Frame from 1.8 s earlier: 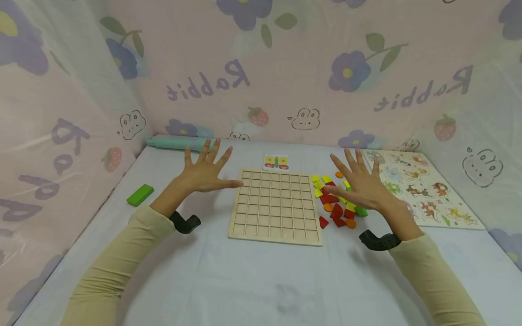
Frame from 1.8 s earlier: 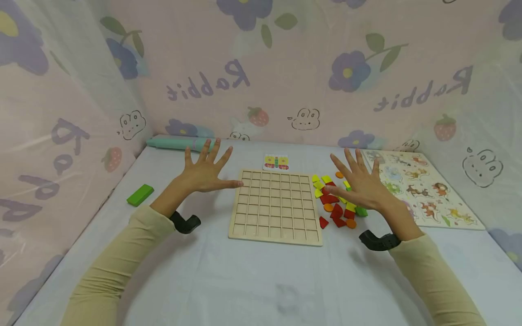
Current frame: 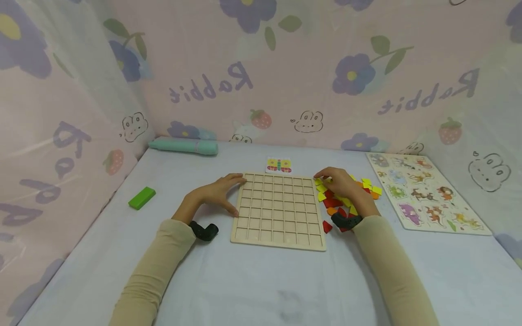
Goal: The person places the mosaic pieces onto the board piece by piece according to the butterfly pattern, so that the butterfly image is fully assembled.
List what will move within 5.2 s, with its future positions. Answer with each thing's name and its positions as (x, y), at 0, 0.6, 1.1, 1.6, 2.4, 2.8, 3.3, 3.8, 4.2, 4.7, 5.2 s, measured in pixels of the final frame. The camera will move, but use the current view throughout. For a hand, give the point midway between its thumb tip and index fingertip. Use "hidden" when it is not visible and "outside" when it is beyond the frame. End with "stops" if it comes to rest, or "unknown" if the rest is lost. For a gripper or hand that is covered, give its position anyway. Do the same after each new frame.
yellow square tile: (319, 182) (320, 182) (312, 174) (257, 181) (248, 185) stops
yellow square tile: (321, 188) (321, 188) (321, 188) (321, 188) (321, 188) (321, 188) (321, 188) (329, 181) (308, 178) (263, 182) (257, 184)
right hand: (322, 181) (323, 182) (314, 175) (260, 182) (249, 186) (263, 180) (318, 175) (332, 182) (310, 180) (265, 183) (258, 185)

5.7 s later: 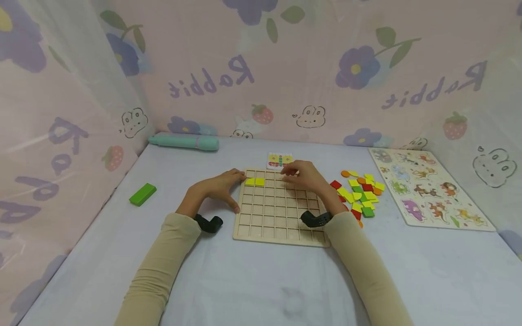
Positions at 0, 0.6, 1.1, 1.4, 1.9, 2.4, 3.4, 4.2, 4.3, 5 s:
yellow wedge-shaped tile: (324, 193) (324, 192) (324, 187) (325, 182) (328, 176) (326, 183) (271, 182) stops
right hand: (285, 177) (324, 193) (328, 188) (327, 184) (328, 182) (329, 184) (272, 184) (285, 176) (297, 175) (347, 173)

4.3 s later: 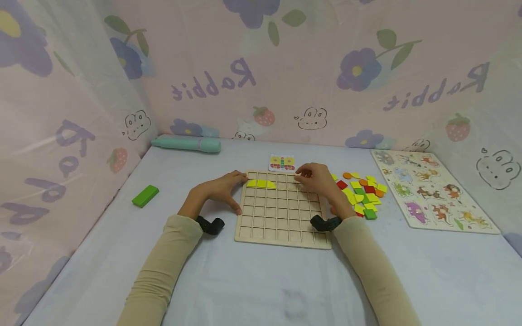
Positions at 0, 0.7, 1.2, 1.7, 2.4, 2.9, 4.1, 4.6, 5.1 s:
orange round tile: (347, 176) (347, 175) (346, 174) (294, 180) (281, 184) stops
yellow wedge-shaped tile: (356, 176) (356, 176) (356, 176) (356, 176) (356, 176) (356, 176) (352, 175) (345, 174) (297, 183)
right hand: (299, 176) (349, 174) (345, 174) (296, 180) (283, 187) (308, 176) (353, 174) (345, 174) (300, 183)

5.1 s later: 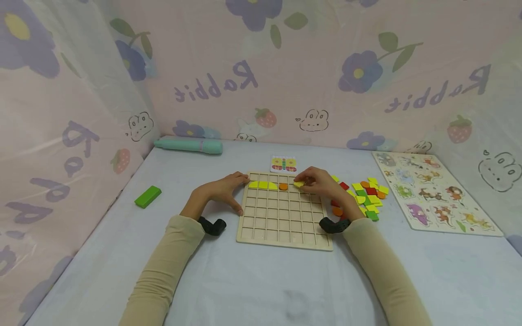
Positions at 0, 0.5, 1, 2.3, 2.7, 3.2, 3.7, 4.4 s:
yellow square tile: (335, 178) (335, 178) (335, 178) (332, 179) (310, 184) (305, 188) stops
right hand: (301, 185) (297, 188) (296, 189) (334, 180) (313, 185) (307, 190) (308, 191) (337, 175)

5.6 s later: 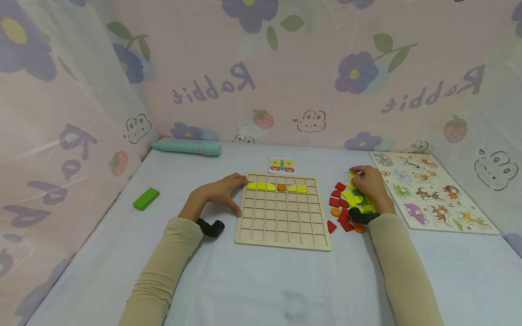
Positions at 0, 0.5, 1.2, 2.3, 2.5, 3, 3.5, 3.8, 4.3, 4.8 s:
yellow square tile: (353, 175) (352, 174) (312, 189) stops
yellow square tile: (353, 185) (353, 185) (353, 185) (351, 187) (350, 187) (343, 180) (274, 184) (255, 192) (250, 193) (249, 193)
right hand: (358, 175) (354, 175) (313, 190) (345, 182) (354, 185) (345, 181) (275, 186) (255, 192) stops

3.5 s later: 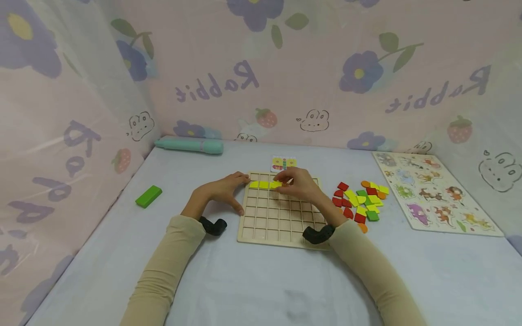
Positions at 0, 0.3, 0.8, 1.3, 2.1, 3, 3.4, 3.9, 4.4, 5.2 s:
yellow square tile: (277, 184) (258, 191) (253, 192) stops
orange round tile: (365, 184) (365, 184) (365, 184) (365, 184) hidden (365, 184) (356, 177) (289, 188) (265, 191) (263, 193)
right hand: (278, 185) (258, 192) (254, 194) (256, 193) (328, 180) (368, 184) (356, 178) (289, 186) (263, 193) (262, 195)

